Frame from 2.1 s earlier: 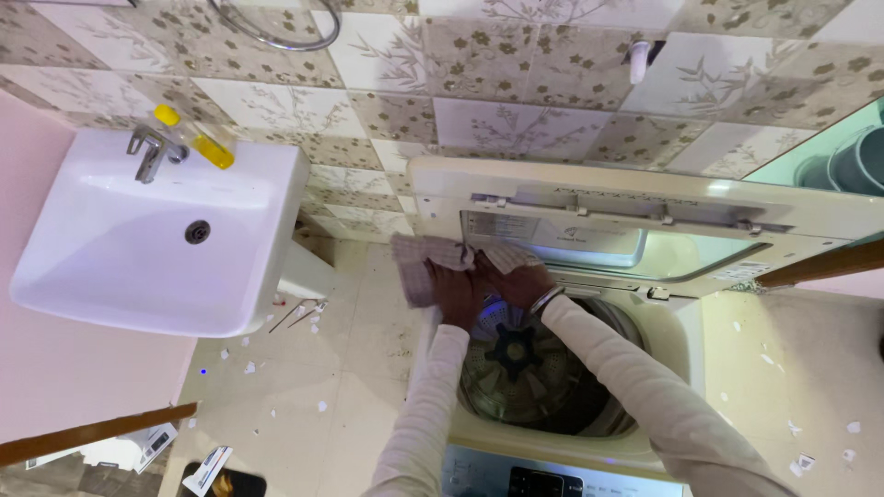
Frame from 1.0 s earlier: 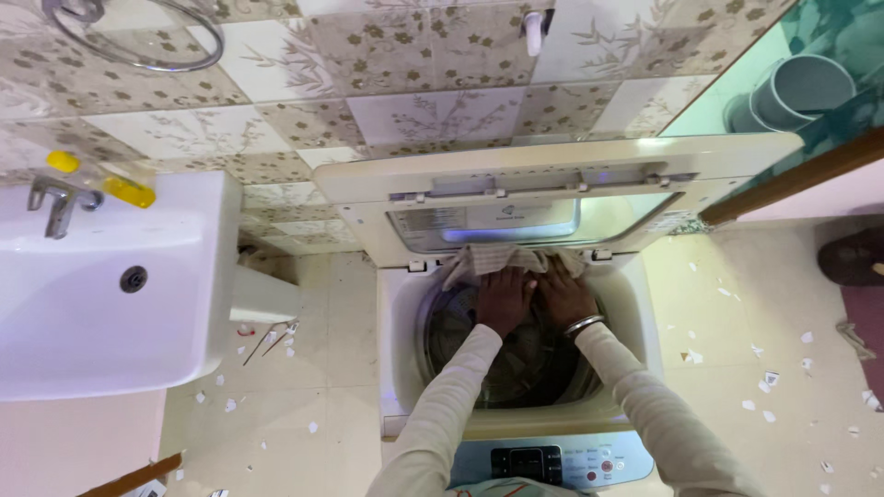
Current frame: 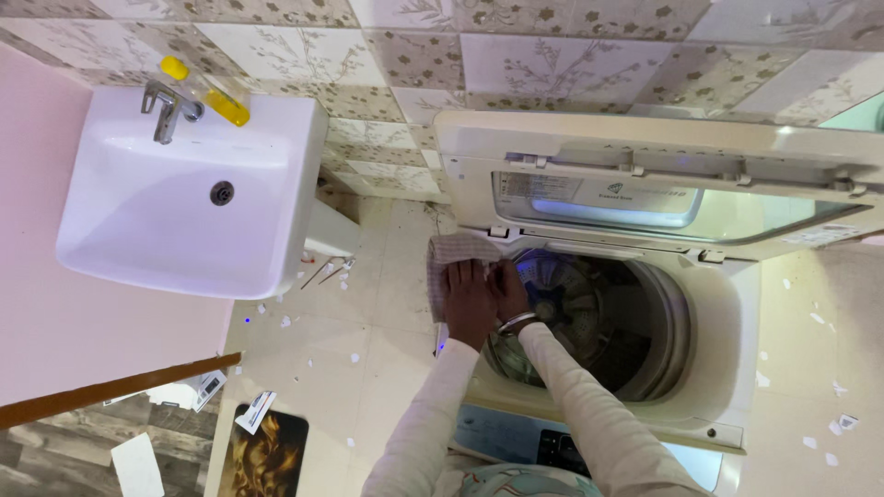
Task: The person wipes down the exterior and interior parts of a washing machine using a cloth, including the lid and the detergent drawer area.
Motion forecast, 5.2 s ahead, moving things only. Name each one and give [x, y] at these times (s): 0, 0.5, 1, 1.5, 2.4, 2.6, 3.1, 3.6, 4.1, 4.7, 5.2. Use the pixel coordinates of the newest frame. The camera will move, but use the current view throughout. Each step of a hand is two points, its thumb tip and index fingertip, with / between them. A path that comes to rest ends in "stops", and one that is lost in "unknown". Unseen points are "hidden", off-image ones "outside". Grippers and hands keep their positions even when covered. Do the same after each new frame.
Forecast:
beige checked cloth: [456, 260] [474, 247] [452, 332] [458, 286] [588, 378] [584, 381] [661, 377] [724, 360] [708, 300] [693, 280] [696, 303]
left hand: [489, 276]/[474, 258] [483, 250]/[439, 219] [450, 339]/[412, 311] [466, 299]/[433, 269] [601, 399]/[568, 388] [587, 403]/[561, 395] [643, 406]/[612, 397] [727, 413]/[675, 377] [724, 342]/[694, 316] [730, 332]/[690, 314] [713, 356]/[700, 341]
right hand: [487, 272]/[491, 265] [473, 265]/[461, 249] [447, 362]/[466, 326] [453, 325]/[470, 299] [607, 400]/[597, 387] [599, 398]/[592, 384] [662, 422]/[656, 391] [743, 405]/[734, 363] [729, 326]/[712, 303] [683, 312]/[666, 277] [718, 331]/[706, 299]

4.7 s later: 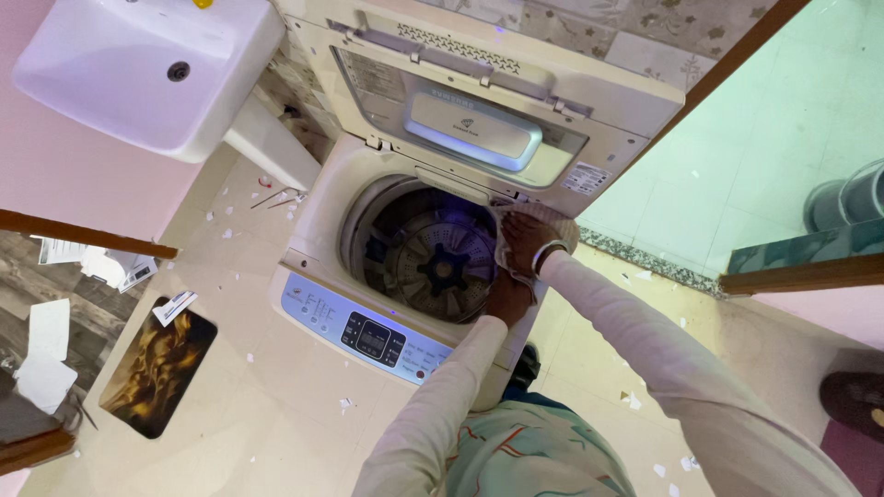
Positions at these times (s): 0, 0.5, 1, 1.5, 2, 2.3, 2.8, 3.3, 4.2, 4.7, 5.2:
beige checked cloth: [518, 228] [517, 251] [525, 254] [514, 294] [480, 347] [435, 341] [384, 328] [460, 369] [308, 307] [330, 298] [450, 338]
left hand: [525, 272]/[509, 258] [524, 304]/[516, 289] [536, 309]/[510, 278] [505, 346]/[490, 309] [463, 367]/[455, 328] [419, 337]/[408, 320] [370, 306]/[359, 295] [458, 378]/[443, 350] [297, 284]/[296, 274] [313, 294]/[312, 277] [446, 334]/[441, 325]
right hand: [505, 256]/[503, 225] [521, 273]/[521, 245] [530, 270]/[536, 236] [518, 314]/[533, 280] [495, 361]/[500, 330] [431, 360]/[451, 327] [381, 335]/[401, 317] [462, 390]/[478, 370] [310, 301]/[323, 286] [322, 313]/[342, 290] [440, 354]/[460, 332]

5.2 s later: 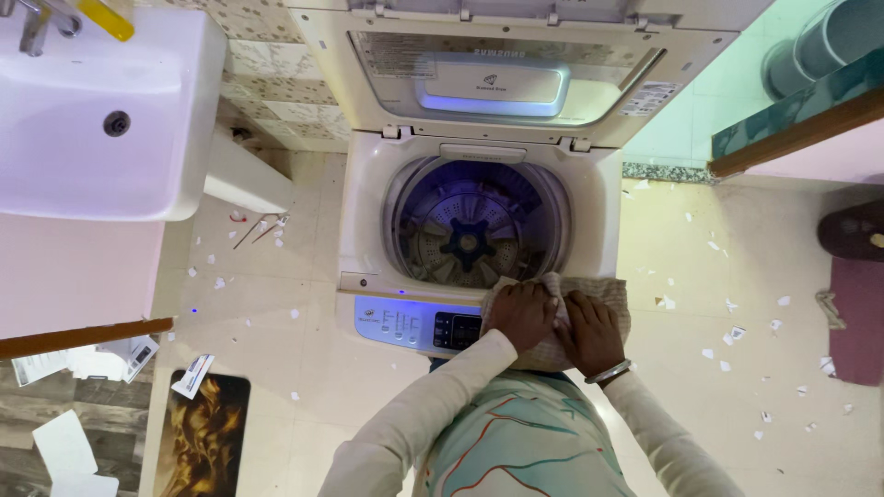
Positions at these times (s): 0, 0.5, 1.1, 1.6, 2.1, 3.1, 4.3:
beige checked cloth: [557, 306] [512, 307] [562, 306] [575, 262] [508, 303] [462, 320] [536, 320]
left hand: [552, 303]/[538, 297] [493, 287]/[483, 287] [552, 324]/[541, 295] [576, 263]/[558, 238] [500, 311]/[484, 281] [446, 351]/[426, 311] [531, 327]/[520, 302]
right hand: [554, 325]/[565, 297] [512, 284]/[520, 275] [561, 324]/[570, 298] [579, 248]/[590, 214] [517, 335]/[524, 294] [478, 364]/[479, 328] [534, 339]/[546, 304]

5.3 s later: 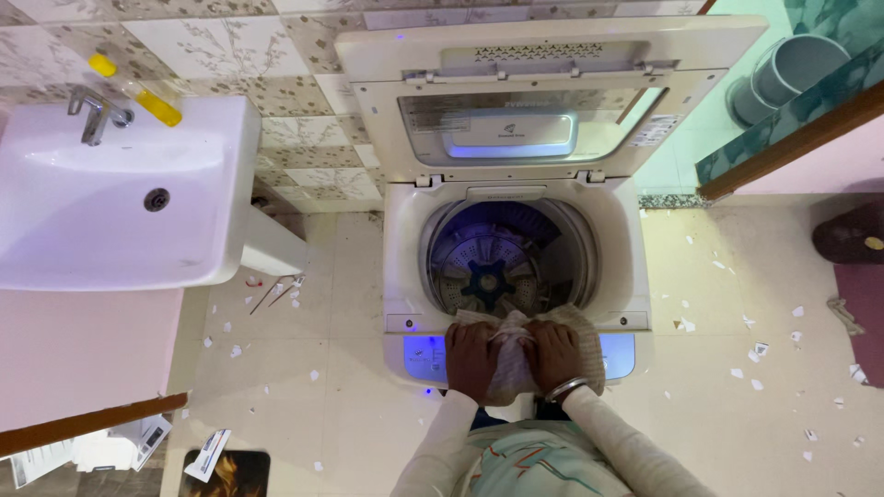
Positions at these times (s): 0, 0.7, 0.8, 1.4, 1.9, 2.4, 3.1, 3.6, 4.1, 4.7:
beige checked cloth: [514, 352] [546, 24] [536, 19] [532, 82] [553, 214] [528, 298] [539, 307] [529, 374] [518, 400] [531, 399]
washing machine lid with window: [528, 110] [530, 106] [530, 95] [540, 126] [528, 205] [516, 227] stops
left hand: [499, 340]/[491, 330] [528, 42]/[504, 22] [531, 11]/[499, 3] [532, 76]/[498, 68] [551, 199]/[534, 185] [529, 296]/[511, 287] [539, 319]/[514, 304] [522, 359]/[522, 355] [515, 413]/[518, 392] [528, 418]/[522, 390]
right hand: [523, 342]/[529, 326] [559, 36]/outside [541, 20]/[562, 9] [538, 89]/[544, 74] [554, 217]/[544, 181] [530, 303]/[532, 277] [550, 325]/[560, 297] [548, 385]/[544, 346] [528, 394]/[535, 389] [548, 415]/[546, 393]

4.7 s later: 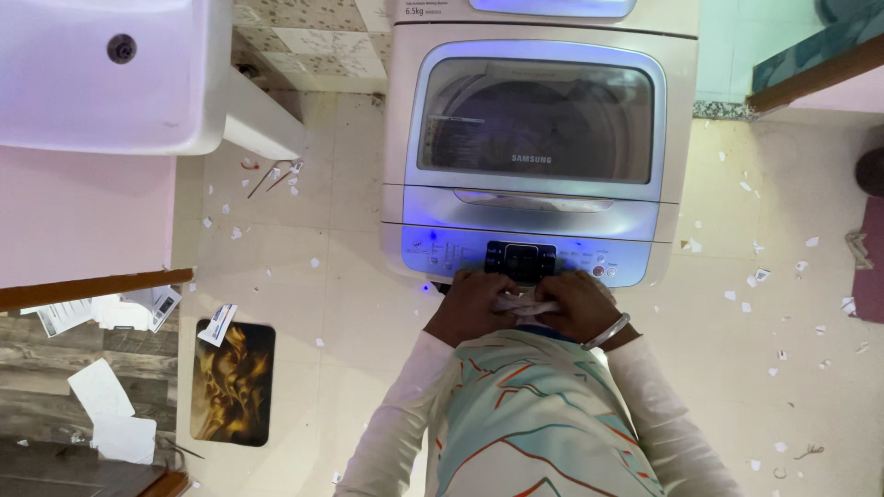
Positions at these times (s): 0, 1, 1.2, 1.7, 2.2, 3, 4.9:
beige checked cloth: [524, 304] [548, 329] [547, 347] [546, 286] [556, 265] [588, 254] [508, 267]
left hand: [518, 321]/[515, 294] [523, 329]/[523, 317] [520, 356]/[518, 348] [501, 282]/[494, 272] [551, 276]/[543, 244] [579, 263]/[572, 232] [508, 249]/[495, 236]
right hand: [537, 320]/[539, 299] [572, 337]/[574, 319] [577, 366]/[573, 346] [586, 286]/[589, 271] [575, 270]/[582, 249] [590, 266]/[609, 235] [518, 264]/[536, 244]

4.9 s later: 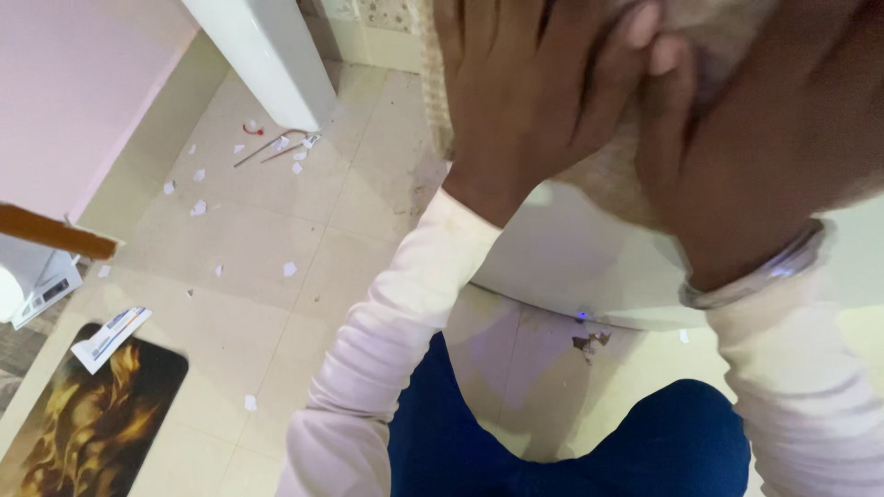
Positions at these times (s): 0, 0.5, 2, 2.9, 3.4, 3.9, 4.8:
beige checked cloth: [628, 124] [739, 117] [650, 45] [873, 110] [586, 23] [573, 195] [551, 231]
left hand: [646, 30]/outside outside [600, 84]/outside outside [552, 46]/outside [566, 215]/[516, 172] [528, 230]/[477, 201]
right hand: [680, 87]/outside outside [640, 118]/[754, 33] outside [568, 95]/[638, 24] [569, 221]/[605, 194] [541, 250]/[567, 229]

